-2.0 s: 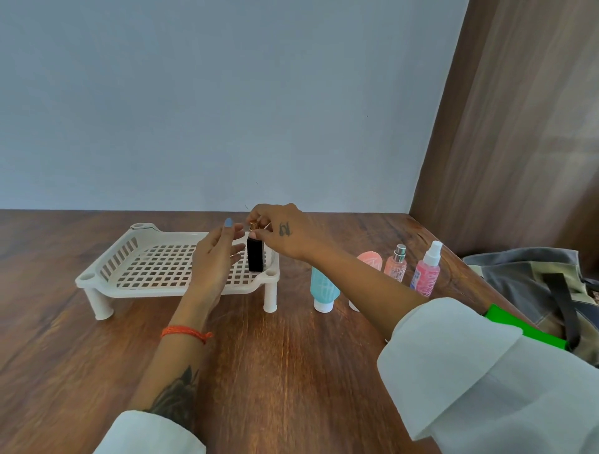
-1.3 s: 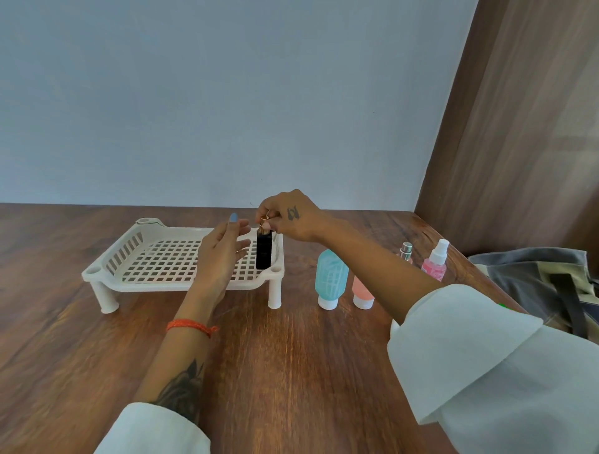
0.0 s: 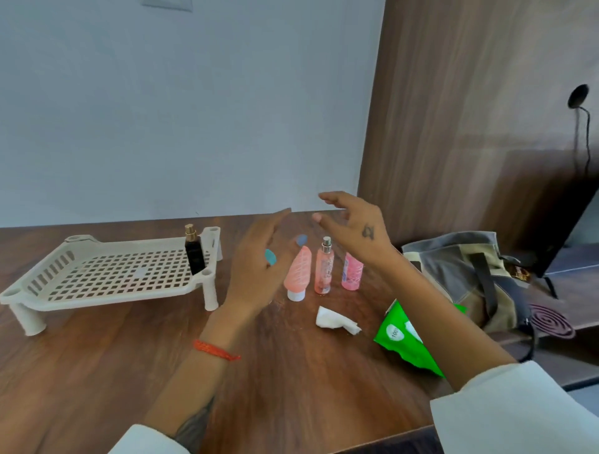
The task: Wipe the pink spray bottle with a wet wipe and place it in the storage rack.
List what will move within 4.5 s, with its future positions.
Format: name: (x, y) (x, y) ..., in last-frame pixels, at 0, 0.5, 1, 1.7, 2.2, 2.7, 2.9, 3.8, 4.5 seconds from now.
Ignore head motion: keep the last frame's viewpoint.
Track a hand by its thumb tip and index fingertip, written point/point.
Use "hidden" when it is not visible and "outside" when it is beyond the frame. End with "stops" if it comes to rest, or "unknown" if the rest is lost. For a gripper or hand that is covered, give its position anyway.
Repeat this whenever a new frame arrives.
pink spray bottle with white cap: (353, 269) (355, 267) (333, 284) (300, 306) stops
crumpled white wet wipe: (336, 320) (336, 320) (336, 320) (336, 320) (331, 321) (309, 277) (298, 290) (294, 289) (311, 302)
left hand: (304, 236)/(293, 208) (300, 286)/(294, 260) (300, 280)/(294, 256) (300, 278)/(305, 255) (297, 273)/(298, 260) (291, 270)/(291, 259) stops
right hand: (317, 211)/(320, 192) (362, 241)/(354, 233) (345, 252)/(335, 239) (301, 271)/(299, 262) (324, 323)/(320, 315) (324, 279)/(312, 270) (307, 294)/(301, 288) (302, 296)/(299, 285) (313, 288)/(308, 276)

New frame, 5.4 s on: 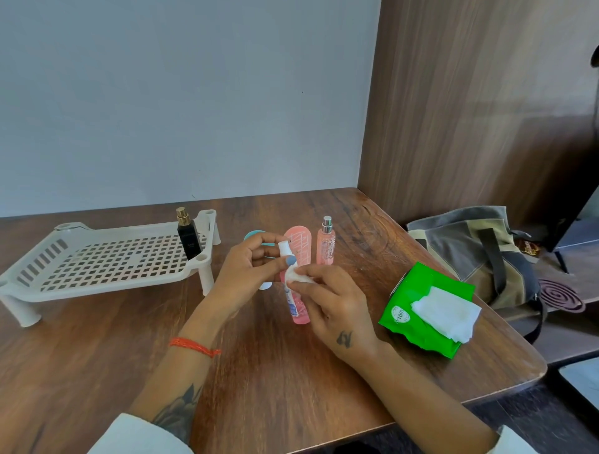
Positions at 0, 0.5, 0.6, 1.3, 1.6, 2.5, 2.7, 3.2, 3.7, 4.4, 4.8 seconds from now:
crumpled white wet wipe: (296, 275) (298, 273) (295, 276) (296, 277) (300, 273) (286, 297) (311, 275) (313, 277) (307, 282) (311, 287) (298, 287)
right hand: (302, 287)/(295, 274) (308, 283)/(301, 272) (303, 287)/(295, 276) (306, 288)/(297, 279) (311, 285)/(304, 276) (304, 303)/(290, 303) (315, 281)/(312, 269) (317, 281)/(313, 264) (308, 282)/(302, 269) (310, 282)/(305, 266) (306, 289)/(298, 280)

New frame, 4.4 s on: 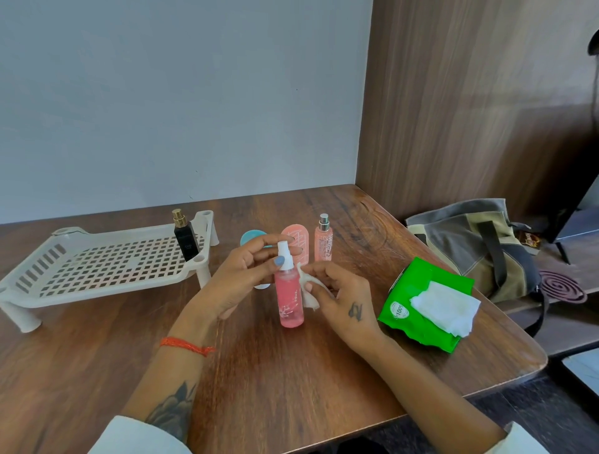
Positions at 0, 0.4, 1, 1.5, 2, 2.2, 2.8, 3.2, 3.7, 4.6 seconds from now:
crumpled white wet wipe: (309, 286) (295, 285) (296, 289) (295, 293) (301, 286) (294, 301) (298, 300) (307, 303) (296, 318) (304, 316)
right hand: (308, 280)/(303, 265) (304, 287)/(295, 278) (306, 291)/(297, 284) (306, 295)/(296, 287) (313, 287)/(304, 281) (306, 302)/(296, 299) (306, 301)/(298, 299) (314, 300)/(309, 301) (303, 318)/(296, 320) (306, 315)/(305, 317)

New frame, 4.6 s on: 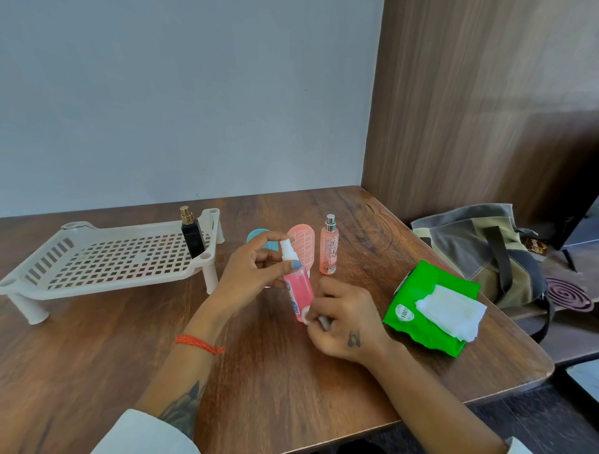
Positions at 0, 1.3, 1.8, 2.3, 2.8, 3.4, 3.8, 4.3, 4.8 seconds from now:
crumpled white wet wipe: (309, 315) (295, 311) (304, 276) (315, 290) (312, 318) (314, 308) (324, 277) (306, 276) (315, 278)
left hand: (298, 263)/(291, 239) (297, 254)/(292, 239) (297, 258)/(299, 237) (293, 253)/(297, 236) (294, 255)/(301, 236) (299, 265)/(308, 248) (305, 266)/(307, 250) (300, 262)/(303, 250) (304, 271)/(308, 247)
right hand: (311, 314)/(310, 317) (306, 320)/(296, 323) (315, 286)/(306, 272) (325, 294)/(315, 292) (320, 316)/(314, 321) (326, 308)/(318, 311) (336, 279)/(325, 279) (320, 280)/(309, 276) (324, 272)/(311, 264)

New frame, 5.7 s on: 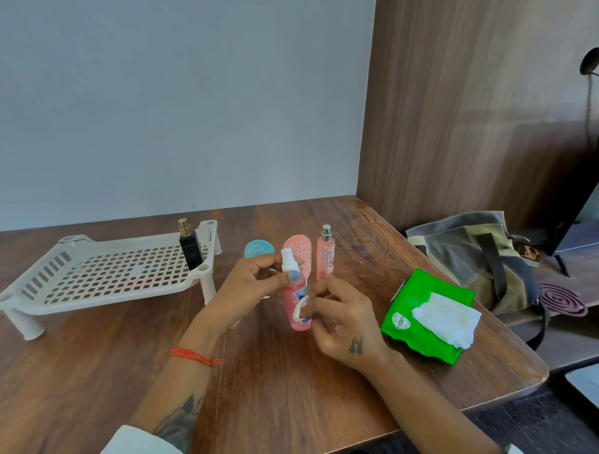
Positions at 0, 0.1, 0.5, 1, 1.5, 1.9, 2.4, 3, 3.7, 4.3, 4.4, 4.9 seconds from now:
pink spray bottle with white cap: (295, 295) (294, 291) (298, 290) (293, 277) (297, 295) (299, 306) (303, 301) (304, 301) (301, 301) (301, 302) (299, 301) (187, 223)
crumpled white wet wipe: (300, 310) (307, 321) (315, 283) (308, 316) (335, 293) (291, 264) (317, 272) (305, 269) (334, 306) (345, 307) stops
left hand: (297, 273)/(299, 258) (290, 266)/(293, 253) (289, 268)/(295, 252) (282, 254)/(285, 238) (296, 274)/(300, 259) (303, 290)/(310, 270) (305, 300)/(309, 268) (308, 303)/(305, 248) (303, 300)/(307, 253) (289, 281)/(288, 233) (277, 271)/(277, 227) (133, 203)/(138, 195)
right hand: (310, 315)/(301, 311) (316, 317)/(308, 320) (318, 282)/(311, 276) (312, 307)/(304, 293) (337, 284)/(332, 271) (300, 294)/(290, 272) (324, 296)/(315, 291) (315, 255)/(291, 259) (343, 303)/(334, 293) (295, 275)/(293, 270) (293, 273)/(294, 268) (181, 189)/(186, 177)

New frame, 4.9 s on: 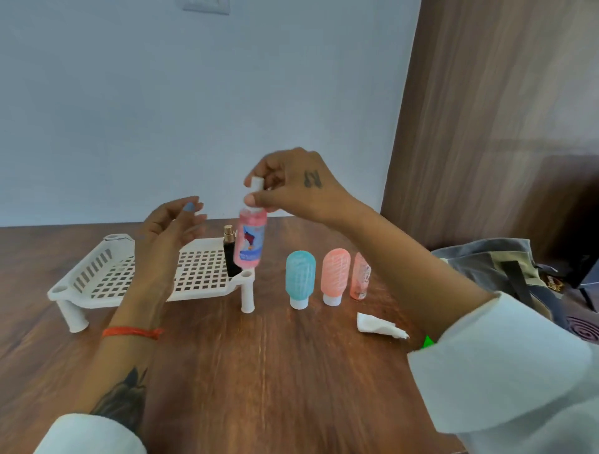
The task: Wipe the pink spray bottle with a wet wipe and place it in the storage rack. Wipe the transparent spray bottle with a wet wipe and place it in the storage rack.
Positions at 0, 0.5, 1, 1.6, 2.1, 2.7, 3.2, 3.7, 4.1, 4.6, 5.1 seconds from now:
pink spray bottle with white cap: (251, 229) (200, 227) (206, 252) stops
crumpled white wet wipe: (379, 326) (379, 326) (379, 326) (379, 326) (379, 326) (379, 326) (379, 326) (379, 326) (363, 303) (328, 297) (333, 288)
transparent peach spray bottle with silver top: (360, 275) (360, 275) (360, 275) (360, 275) (360, 275) (371, 273) (343, 315) stops
left hand: (192, 207)/(198, 199) (157, 217)/(170, 217) (159, 222)/(173, 225) (168, 215)/(169, 204) (307, 227)/(302, 202) (316, 263)/(315, 244) (337, 273)/(341, 258) (330, 278)/(334, 265) (330, 279)/(331, 264) (329, 274)/(327, 267) (324, 273)/(323, 265)
right hand: (247, 197)/(250, 186) (192, 204)/(196, 195) (194, 229)/(201, 222) (203, 210)/(212, 198) (330, 202)/(333, 188) (372, 243)/(368, 235) (334, 285)/(340, 265) (355, 299)/(355, 270) (374, 307)/(356, 296) (338, 305)/(326, 292) (351, 289)/(342, 272)

